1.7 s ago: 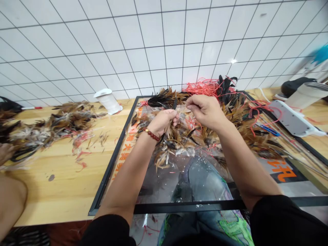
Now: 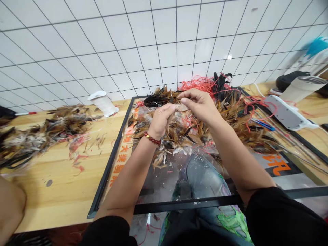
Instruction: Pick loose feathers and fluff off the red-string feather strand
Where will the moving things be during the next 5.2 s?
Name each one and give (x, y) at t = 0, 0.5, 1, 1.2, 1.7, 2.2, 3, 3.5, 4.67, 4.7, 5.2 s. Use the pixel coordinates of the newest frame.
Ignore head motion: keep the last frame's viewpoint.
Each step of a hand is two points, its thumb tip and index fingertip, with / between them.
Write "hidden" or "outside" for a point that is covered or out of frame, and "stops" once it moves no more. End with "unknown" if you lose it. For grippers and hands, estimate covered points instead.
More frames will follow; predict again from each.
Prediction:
small bunch of brown feathers: (178, 111) (170, 111) (169, 110) (171, 111) (176, 113) (177, 112) (172, 113) (172, 111) (173, 110) (173, 110) (172, 106)
left hand: (178, 104)/(178, 112) (168, 97)/(172, 105) (169, 97)/(170, 100) (172, 100)/(172, 104) (177, 113)/(172, 118) (175, 110)/(175, 116) (173, 104)/(172, 105) (170, 106)/(172, 106) (175, 101)/(173, 103) (175, 101)/(173, 103) (163, 95)/(165, 103)
right hand: (179, 102)/(178, 101) (175, 105)/(177, 106) (169, 109)/(174, 110) (174, 108)/(177, 109) (182, 106)/(179, 109) (180, 106)/(176, 106) (173, 110)/(177, 111) (174, 110)/(175, 116) (174, 103)/(172, 103) (175, 102)/(174, 103) (179, 101)/(180, 105)

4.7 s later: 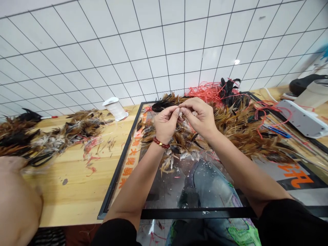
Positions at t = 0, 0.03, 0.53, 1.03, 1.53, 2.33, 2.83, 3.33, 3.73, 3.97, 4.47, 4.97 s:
small bunch of brown feathers: (181, 116) (181, 116) (180, 112) (183, 101) (179, 102) (183, 107) (181, 107) (180, 107) (180, 107) (181, 107) (185, 106) (179, 103)
left hand: (183, 108)/(181, 109) (183, 108)/(181, 109) (172, 102)/(174, 109) (182, 108)/(178, 112) (185, 115)/(182, 116) (188, 112)/(182, 115) (185, 113)/(179, 112) (180, 111)/(175, 106) (179, 111)/(177, 107) (178, 111)/(178, 106) (178, 113)/(174, 109) (184, 109)/(183, 115)
right hand: (182, 109)/(181, 109) (183, 108)/(182, 110) (187, 107)/(188, 112) (185, 110)/(185, 114) (184, 113)/(177, 111) (187, 111)/(183, 114) (187, 113)/(179, 110) (184, 111)/(177, 105) (181, 109)/(180, 112) (181, 109)/(182, 113) (187, 104)/(183, 103) (183, 114)/(179, 113)

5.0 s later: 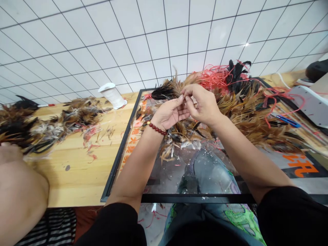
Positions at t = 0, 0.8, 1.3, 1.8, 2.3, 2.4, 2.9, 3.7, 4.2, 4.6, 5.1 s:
small bunch of brown feathers: (180, 86) (193, 84) (225, 127) hidden hidden hidden hidden hidden hidden hidden hidden
bunch of dark green and brown feathers: hidden hidden hidden hidden hidden hidden hidden (185, 91) (184, 79) (160, 86) (151, 76)
left hand: (186, 93)/(184, 101) (188, 103)/(186, 101) (186, 98)/(184, 96) (169, 89)/(167, 88) (161, 86)/(160, 87) (168, 92)/(167, 93) (176, 103)/(174, 106) (180, 101)/(179, 105) (187, 103)/(186, 104) (163, 89)/(163, 93) (159, 83)/(159, 86)
right hand: (185, 99)/(180, 97) (184, 93)/(186, 92) (229, 138)/(226, 135) (214, 106)/(207, 108) (182, 131)/(181, 131) (184, 128)/(183, 130) (179, 132)/(177, 133) (194, 91)/(189, 91) (178, 93)/(186, 98) (176, 93)/(174, 91) (170, 112)/(169, 115)

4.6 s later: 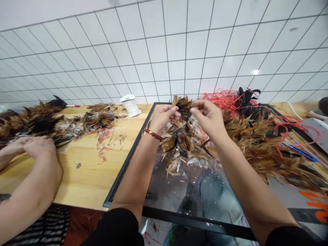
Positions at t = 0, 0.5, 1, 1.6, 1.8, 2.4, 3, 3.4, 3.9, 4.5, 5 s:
bunch of dark green and brown feathers: (176, 103) (169, 94) (190, 100) (189, 104) (177, 100) (162, 90) (160, 89) (167, 91) (181, 104) (178, 100) (170, 99)
left hand: (178, 106)/(178, 109) (175, 101)/(175, 103) (189, 108)/(188, 111) (193, 118)/(190, 122) (178, 108)/(177, 111) (168, 98)/(169, 100) (168, 97)/(169, 98) (175, 99)/(174, 102) (187, 110)/(185, 114) (186, 108)/(182, 110) (178, 104)/(176, 107)
right hand: (190, 111)/(188, 108) (181, 126)/(179, 128) (190, 106)/(195, 108) (190, 106)/(191, 108) (182, 116)/(182, 115) (176, 126)/(174, 126) (185, 128)/(185, 129) (179, 140)/(179, 140) (186, 113)/(193, 116) (184, 118)/(187, 118) (185, 113)/(191, 113)

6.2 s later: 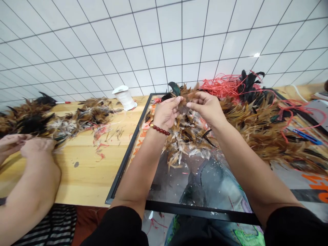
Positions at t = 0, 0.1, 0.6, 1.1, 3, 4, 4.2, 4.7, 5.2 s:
bunch of dark green and brown feathers: (180, 92) (182, 94) (179, 94) (176, 94) (164, 89) (165, 86) (169, 87) (184, 84) (176, 88)
left hand: (183, 95)/(181, 98) (185, 96)/(183, 99) (180, 95)/(179, 96) (177, 93)/(177, 93) (170, 93)/(171, 95) (171, 91)/(173, 92) (175, 89)/(176, 91) (189, 91)/(189, 97) (183, 92)/(185, 95)
right hand: (183, 104)/(187, 97) (185, 110)/(188, 94) (184, 108)/(187, 92) (181, 113)/(186, 117) unknown

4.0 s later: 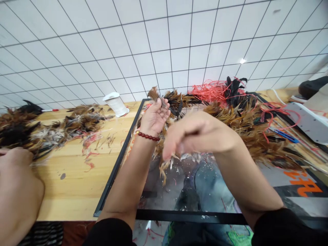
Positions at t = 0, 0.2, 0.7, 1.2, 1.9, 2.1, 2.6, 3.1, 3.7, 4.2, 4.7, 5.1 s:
bunch of dark green and brown feathers: (154, 94) (158, 95) (171, 92) (164, 96) (163, 96) (163, 96) (166, 90) (154, 92) (144, 89) (128, 85) (113, 84) (112, 81)
left hand: (161, 98)/(162, 99) (164, 97)/(165, 98) (177, 98)/(176, 104) (172, 100)/(173, 102) (173, 98)/(174, 102) (172, 99)/(173, 102) (179, 100)/(177, 103) (165, 94)/(166, 99) (153, 91)/(155, 92) (137, 87)/(140, 88) (122, 84)/(126, 82) (121, 82)/(124, 79)

